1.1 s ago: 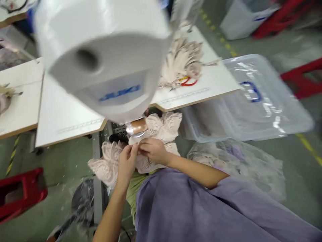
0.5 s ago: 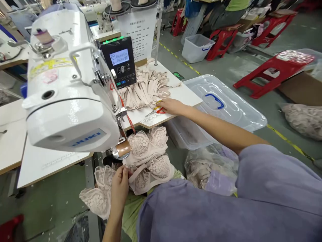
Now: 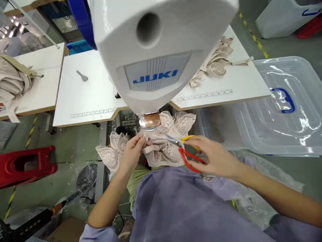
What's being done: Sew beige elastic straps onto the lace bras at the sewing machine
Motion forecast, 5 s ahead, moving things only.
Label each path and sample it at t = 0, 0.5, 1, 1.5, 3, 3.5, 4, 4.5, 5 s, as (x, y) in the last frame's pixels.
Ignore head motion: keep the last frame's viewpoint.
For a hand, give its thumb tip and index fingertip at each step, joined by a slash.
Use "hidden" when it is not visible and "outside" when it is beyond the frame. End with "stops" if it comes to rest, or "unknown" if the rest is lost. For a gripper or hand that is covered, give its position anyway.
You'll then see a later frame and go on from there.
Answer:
red and yellow scissors: (187, 150) (168, 149) (163, 150) (171, 151) (185, 146) (187, 150) (170, 150) (187, 137) (216, 82)
beige lace bra with strap: (162, 153) (158, 155) (154, 155) (158, 155) (166, 152) (163, 151) (158, 153) (165, 150) (165, 150)
left hand: (147, 136)/(150, 143) (145, 138)/(148, 144) (146, 136)/(147, 144) (149, 138)/(150, 144) (145, 138)/(146, 144) (145, 137)/(147, 143) (146, 139)/(148, 145) (143, 138)/(144, 139) (143, 138)/(144, 138)
right hand: (191, 155)/(185, 142) (171, 152)/(165, 145) (165, 156)/(161, 146) (173, 154)/(167, 147) (184, 144)/(178, 137) (185, 154)/(179, 144) (170, 155)/(163, 145) (185, 137)/(181, 130) (185, 131)/(180, 126)

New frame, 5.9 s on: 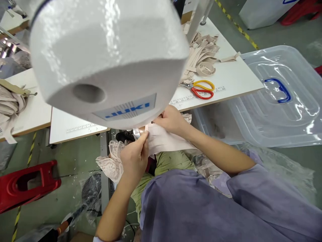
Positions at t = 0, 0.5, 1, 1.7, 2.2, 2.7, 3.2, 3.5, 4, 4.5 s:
beige lace bra with strap: (166, 139) (163, 137) (163, 136) (163, 135) (165, 135) (163, 137) (164, 160) (161, 162) (160, 163) (163, 166)
left hand: (145, 141)/(147, 133) (142, 137)/(144, 130) (142, 137)/(144, 131) (140, 137)/(141, 132) (144, 136)/(145, 130) (141, 137)/(143, 132) (145, 156)/(148, 154) (163, 169)/(158, 157) (155, 161)/(153, 166) (158, 175)/(159, 176)
right hand: (149, 116)/(151, 115) (144, 112)/(143, 110) (143, 112)/(144, 109) (147, 112)/(148, 113) (149, 110)/(151, 111) (151, 112)/(150, 111) (163, 153)/(157, 147) (159, 174)/(161, 176) (160, 178)/(165, 183) (166, 185)/(165, 185)

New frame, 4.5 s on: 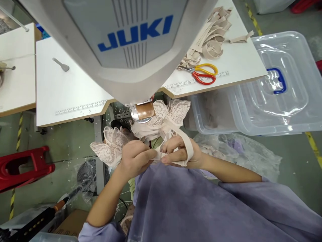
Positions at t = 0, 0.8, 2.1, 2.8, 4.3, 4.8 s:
beige lace bra with strap: (161, 147) (160, 148) (158, 148) (187, 156) (184, 145) (192, 150)
left hand: (155, 154)/(156, 156) (155, 158)/(157, 160) (142, 148)/(142, 148) (182, 139)/(180, 140) unknown
right hand: (163, 164)/(162, 164) (166, 167)/(163, 166) (174, 130)/(173, 132) (188, 134)/(185, 139) (164, 150)/(162, 141) (173, 156)/(167, 147)

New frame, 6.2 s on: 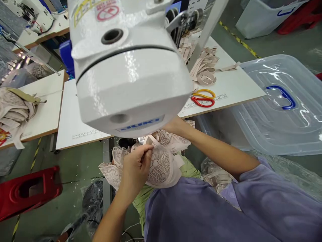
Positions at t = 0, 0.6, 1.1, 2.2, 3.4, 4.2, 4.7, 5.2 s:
beige lace bra with strap: (162, 166) (160, 161) (162, 158) (168, 152) (173, 152) (199, 164) (195, 172) (188, 165)
left hand: (148, 151)/(154, 147) (149, 143)/(154, 139) (150, 141)/(155, 137) (149, 143)/(152, 138) (148, 147)/(151, 141) (188, 163)/(191, 155) (168, 168)/(172, 162) (167, 184)/(171, 180)
right hand: (148, 120)/(150, 121) (145, 120)/(152, 119) (144, 119)/(150, 119) (148, 119)/(150, 117) (150, 117)/(151, 118) (193, 131)/(194, 133) unknown

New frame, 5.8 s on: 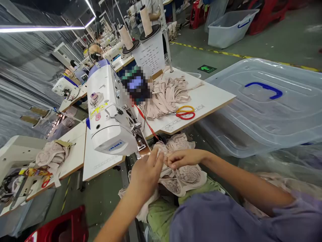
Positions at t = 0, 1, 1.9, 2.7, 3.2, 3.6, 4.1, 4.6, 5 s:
small black snips on red cord: hidden hidden (154, 161) (148, 148) (140, 149) (184, 143) (153, 163) (182, 138) hidden
left hand: (154, 165)/(161, 157) (145, 163)/(146, 163) (143, 163)/(144, 163) (140, 151)/(138, 162) unknown

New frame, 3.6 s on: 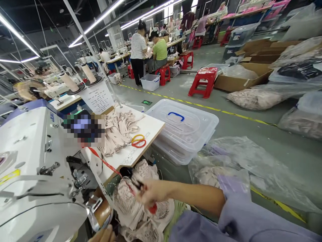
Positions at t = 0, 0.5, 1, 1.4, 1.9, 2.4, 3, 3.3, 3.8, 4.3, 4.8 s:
small black snips on red cord: (138, 185) (110, 233) (141, 173) hidden hidden hidden hidden hidden hidden hidden hidden
right hand: (140, 207)/(145, 199) (108, 225)/(118, 241) (140, 178)/(141, 175) (155, 177)/(155, 171) (151, 181)/(150, 176) (102, 208)/(93, 213) (122, 186)/(121, 184) (149, 191)/(150, 186) (138, 194)/(137, 187) (98, 207)/(101, 206) (99, 204)/(102, 205)

